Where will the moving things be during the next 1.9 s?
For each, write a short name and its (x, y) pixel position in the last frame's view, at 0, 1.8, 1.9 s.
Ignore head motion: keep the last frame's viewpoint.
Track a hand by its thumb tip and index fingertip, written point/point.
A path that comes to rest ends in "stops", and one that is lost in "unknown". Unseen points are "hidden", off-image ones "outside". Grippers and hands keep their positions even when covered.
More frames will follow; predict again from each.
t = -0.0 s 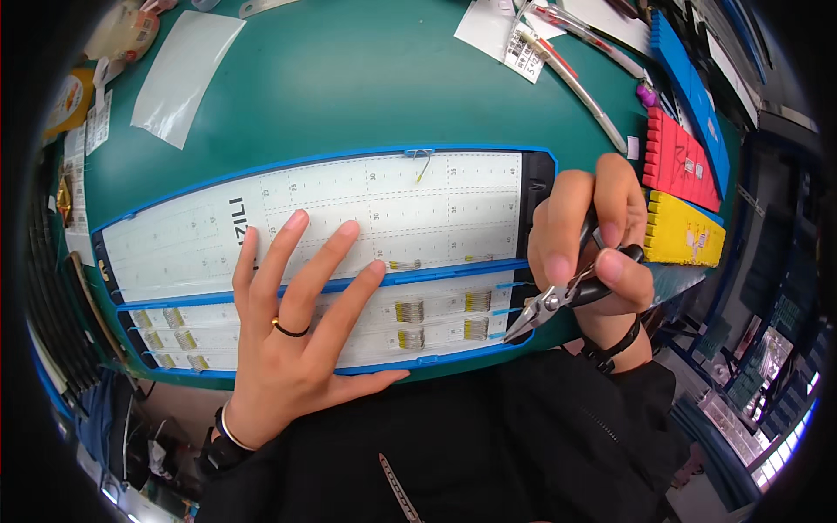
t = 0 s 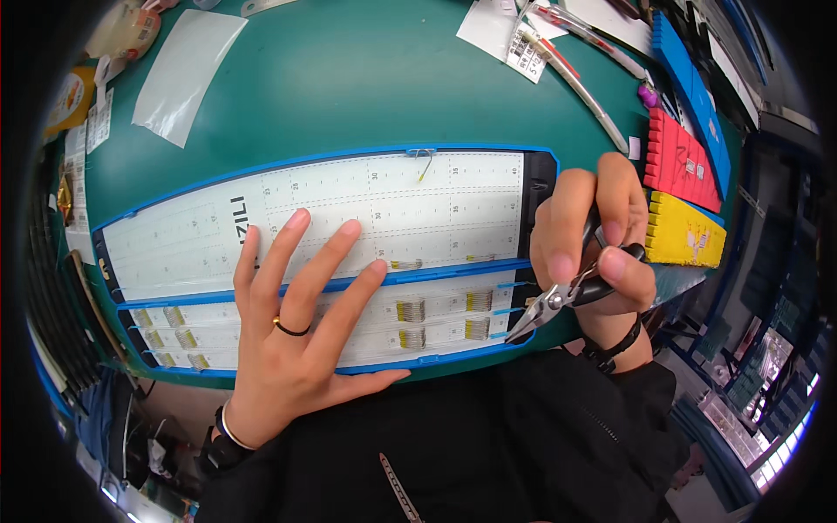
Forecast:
small black-handled pliers: (566, 293) (488, 268) (489, 267)
right hand: (618, 259)/(618, 228) (497, 278)/(551, 273) (497, 276)/(550, 273)

